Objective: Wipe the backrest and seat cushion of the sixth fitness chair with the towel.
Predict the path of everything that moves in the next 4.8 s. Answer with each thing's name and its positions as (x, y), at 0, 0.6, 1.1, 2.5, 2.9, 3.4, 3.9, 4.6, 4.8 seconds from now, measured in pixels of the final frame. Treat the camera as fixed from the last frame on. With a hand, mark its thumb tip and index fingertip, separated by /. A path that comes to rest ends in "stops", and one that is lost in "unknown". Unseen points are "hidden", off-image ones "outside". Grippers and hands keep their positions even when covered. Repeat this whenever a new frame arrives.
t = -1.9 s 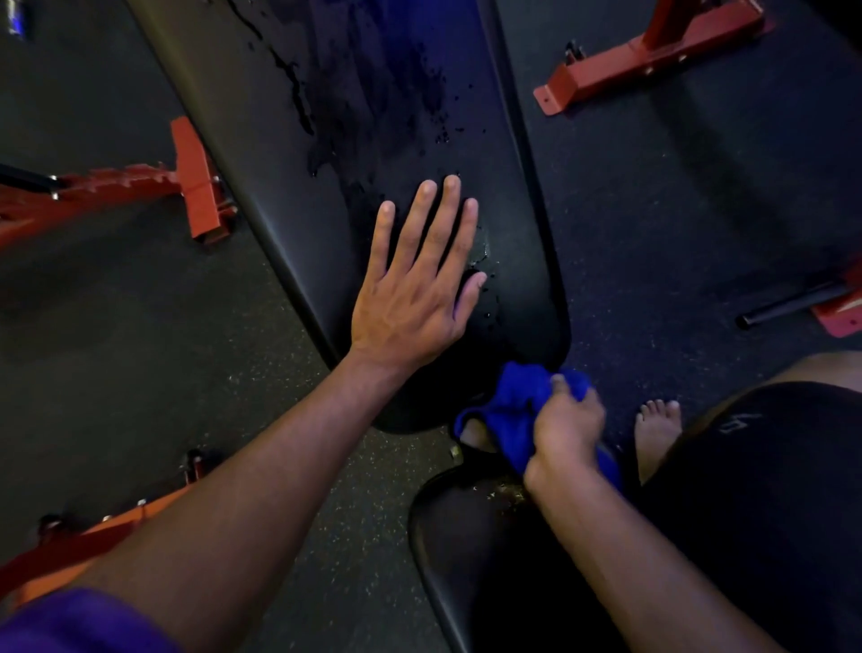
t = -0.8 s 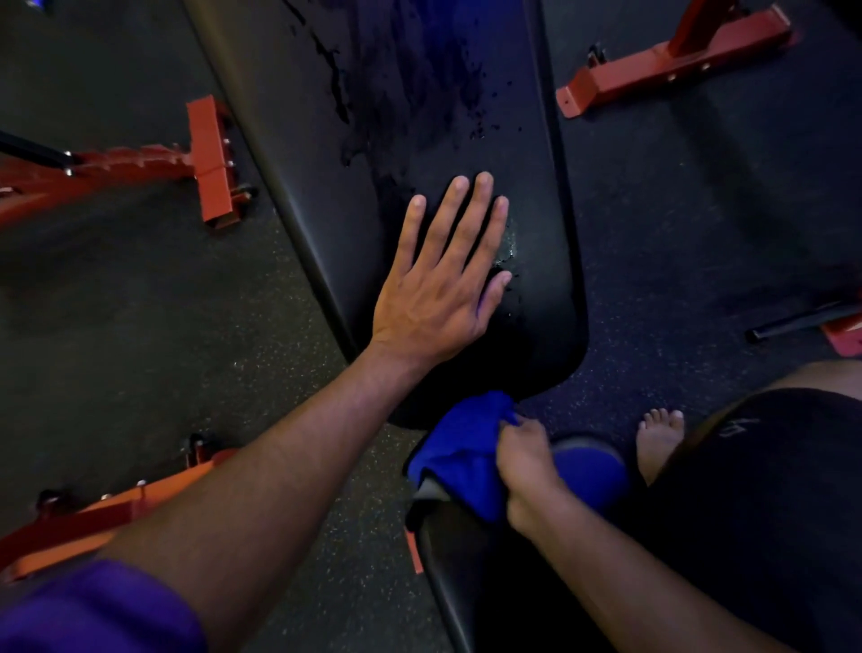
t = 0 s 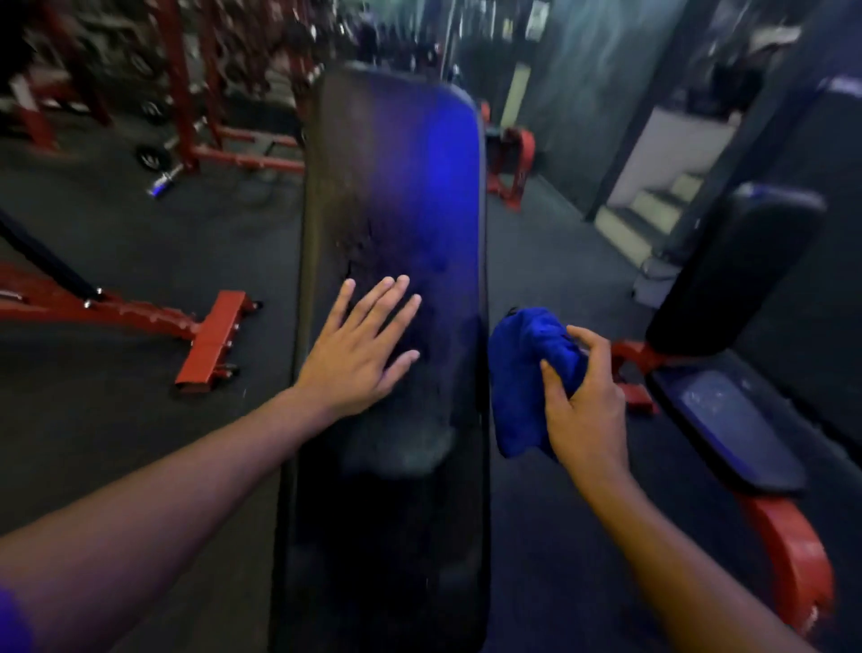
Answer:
blue and black towel: (529, 377) (440, 132) (388, 80) (500, 149) (393, 102) (391, 125) (360, 128) (432, 142) (474, 204)
left hand: (411, 348)/(407, 296) (389, 216)/(378, 184) (379, 213)/(377, 191) (361, 281)/(353, 239) (361, 303)/(356, 259) (357, 303)/(356, 261) (354, 302)/(355, 260) (357, 302)/(359, 261) (367, 334)/(392, 287)
right hand: (548, 366)/(565, 332) (418, 158)/(437, 133) (355, 104)/(360, 71) (486, 131)/(494, 118) (349, 124)/(359, 88) (375, 168)/(366, 134) (354, 170)/(339, 135) (435, 164)/(429, 135) (459, 205)/(462, 175)

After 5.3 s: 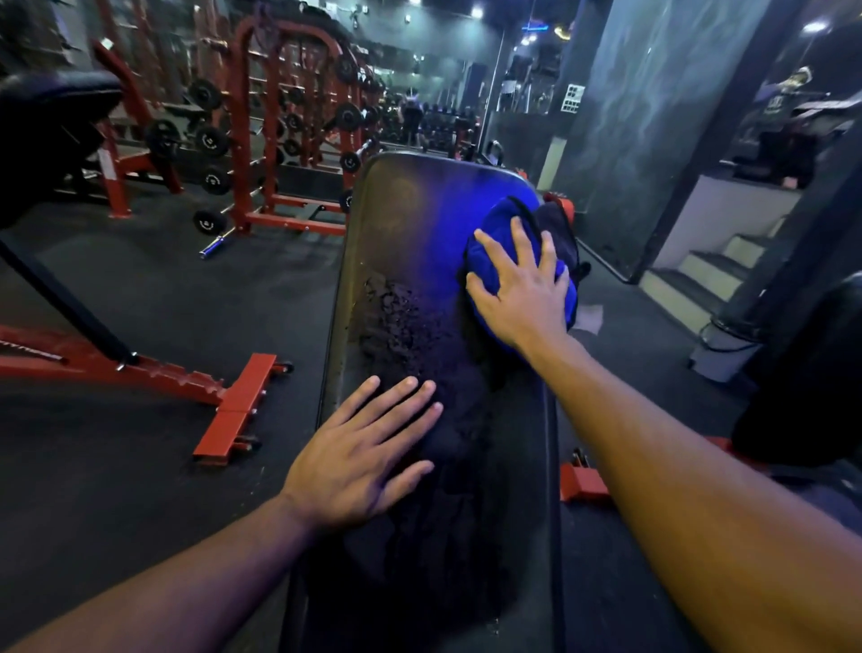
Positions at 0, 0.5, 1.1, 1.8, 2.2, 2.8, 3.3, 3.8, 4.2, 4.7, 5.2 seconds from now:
blue and black towel: (523, 263) (527, 318) (527, 383) (532, 349) (543, 371) (422, 278) (478, 291) (407, 339) (367, 327) (591, 415) (538, 501)
left hand: (425, 454)/(430, 399) (421, 448)/(429, 399) (419, 444)/(428, 397) (415, 453)/(426, 401) (400, 547)/(378, 466) (391, 553)/(369, 476) (390, 554)/(370, 479) (385, 555)/(370, 481) (380, 558)/(373, 484) (408, 610)/(397, 527) (403, 603)/(394, 523)
right hand: (469, 283)/(473, 241) (475, 340)/(480, 297) (487, 431)/(492, 381) (503, 388)/(507, 346) (524, 401)/(520, 350) (353, 314)/(359, 269) (433, 328)/(427, 292) (393, 398)/(373, 359) (337, 400)/(320, 361) (565, 408)/(567, 381) (499, 542)/(500, 484)

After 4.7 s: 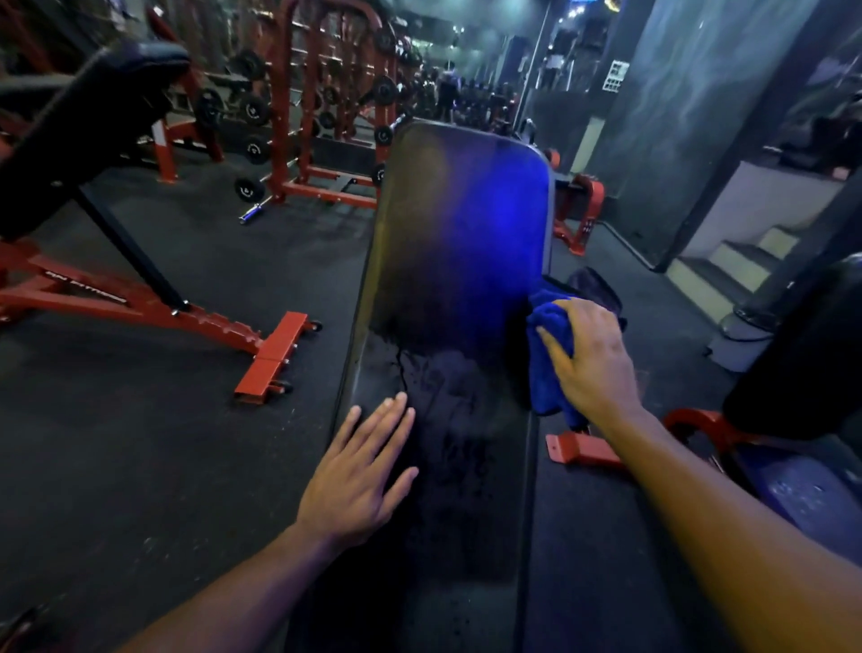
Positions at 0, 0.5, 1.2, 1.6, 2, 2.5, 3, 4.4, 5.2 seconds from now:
blue and black towel: (566, 337) (519, 403) (520, 375) (520, 374) (520, 418) (500, 387) (422, 326) (368, 350) (523, 433)
left hand: (412, 467)/(408, 412) (410, 465)/(406, 410) (409, 465)/(406, 410) (407, 466)/(406, 411) (405, 468)/(406, 413) (381, 539)/(358, 476) (383, 542)/(359, 478) (373, 545)/(358, 481) (462, 433)/(476, 387)
right hand: (545, 330)/(550, 311) (486, 429)/(491, 390) (484, 387)/(497, 353) (485, 380)/(499, 345) (491, 426)/(499, 391) (463, 412)/(464, 366) (368, 362)/(369, 323) (336, 421)/(330, 392) (497, 429)/(514, 390)

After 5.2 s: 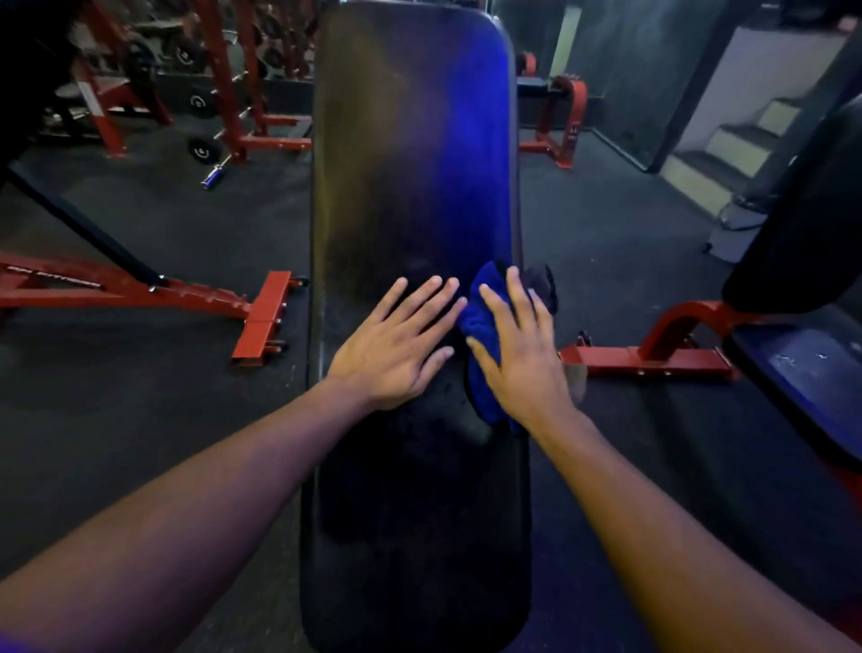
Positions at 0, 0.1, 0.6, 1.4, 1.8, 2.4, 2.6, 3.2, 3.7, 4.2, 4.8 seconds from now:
blue and black towel: (505, 334) (498, 340) (504, 445) (504, 478) (503, 384) (450, 351) (389, 340) (401, 327) (392, 345) (459, 419) (492, 476)
left hand: (442, 344)/(451, 294) (441, 343)/(449, 296) (445, 343)/(451, 292) (443, 343)/(450, 293) (445, 345)/(451, 294) (383, 252)/(413, 219) (383, 252)/(414, 220) (380, 247)/(413, 216) (380, 249)/(412, 217) (375, 320)/(387, 271) (409, 387)/(416, 340)
right hand: (477, 334)/(491, 291) (476, 350)/(491, 307) (483, 481)/(487, 420) (486, 507)/(490, 445) (484, 401)/(491, 354) (399, 385)/(406, 337) (341, 382)/(337, 328) (358, 379)/(346, 332) (353, 404)/(337, 359) (449, 479)/(417, 434) (473, 502)/(475, 460)

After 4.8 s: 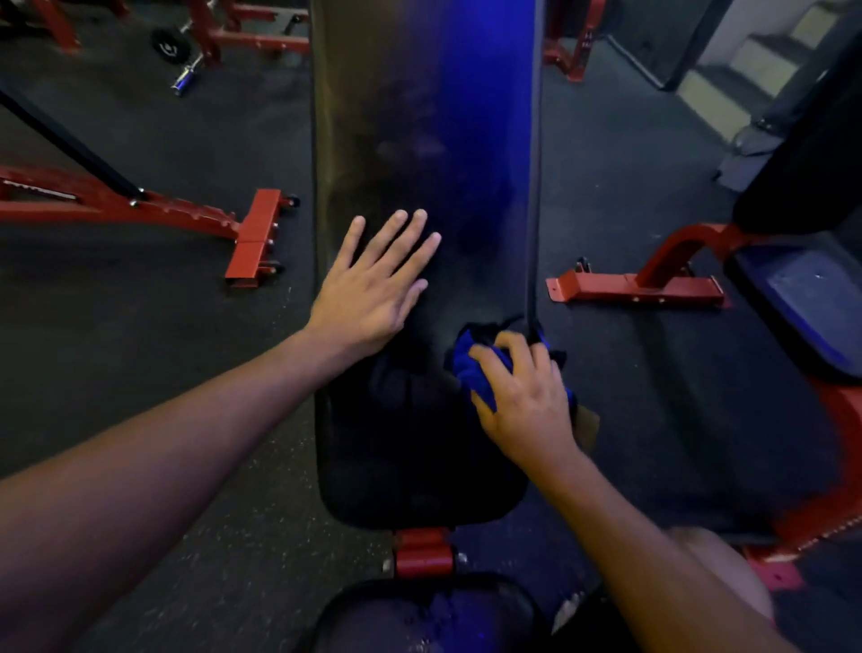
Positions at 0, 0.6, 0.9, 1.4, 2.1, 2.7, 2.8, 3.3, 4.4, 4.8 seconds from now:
blue and black towel: (501, 366) (505, 373) (505, 380) (498, 432) (474, 454) (413, 344) (425, 367) (384, 349) (350, 449) (471, 470)
left hand: (421, 278)/(429, 230) (434, 289)/(423, 234) (433, 287)/(424, 234) (434, 288)/(426, 235) (387, 224)/(400, 181) (386, 213)/(406, 168) (388, 213)/(408, 169) (388, 213)/(407, 172) (389, 331)/(412, 291) (393, 330)/(411, 288)
right hand: (481, 390)/(486, 351) (477, 373)/(490, 339) (486, 389)/(506, 362) (493, 410)/(516, 393) (459, 432)/(473, 395) (357, 384)/(342, 337) (391, 424)/(359, 375) (341, 392)/(319, 376) (309, 498)/(305, 497) (460, 525)/(447, 527)

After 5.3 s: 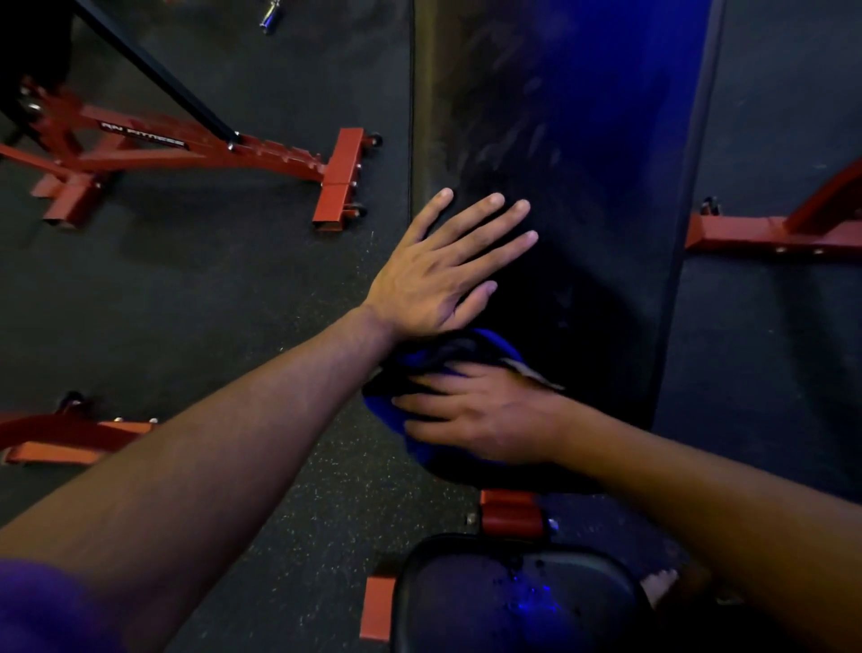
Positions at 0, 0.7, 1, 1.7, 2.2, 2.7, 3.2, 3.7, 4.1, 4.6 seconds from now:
blue and black towel: (451, 388) (617, 310) (719, 273) hidden hidden hidden hidden outside (653, 649) outside
left hand: (491, 272)/(521, 221) (492, 269)/(527, 219) (646, 241)/(675, 187) unknown
right hand: (460, 427)/(432, 413) (599, 371)/(568, 326) (708, 304)/(667, 271) unknown

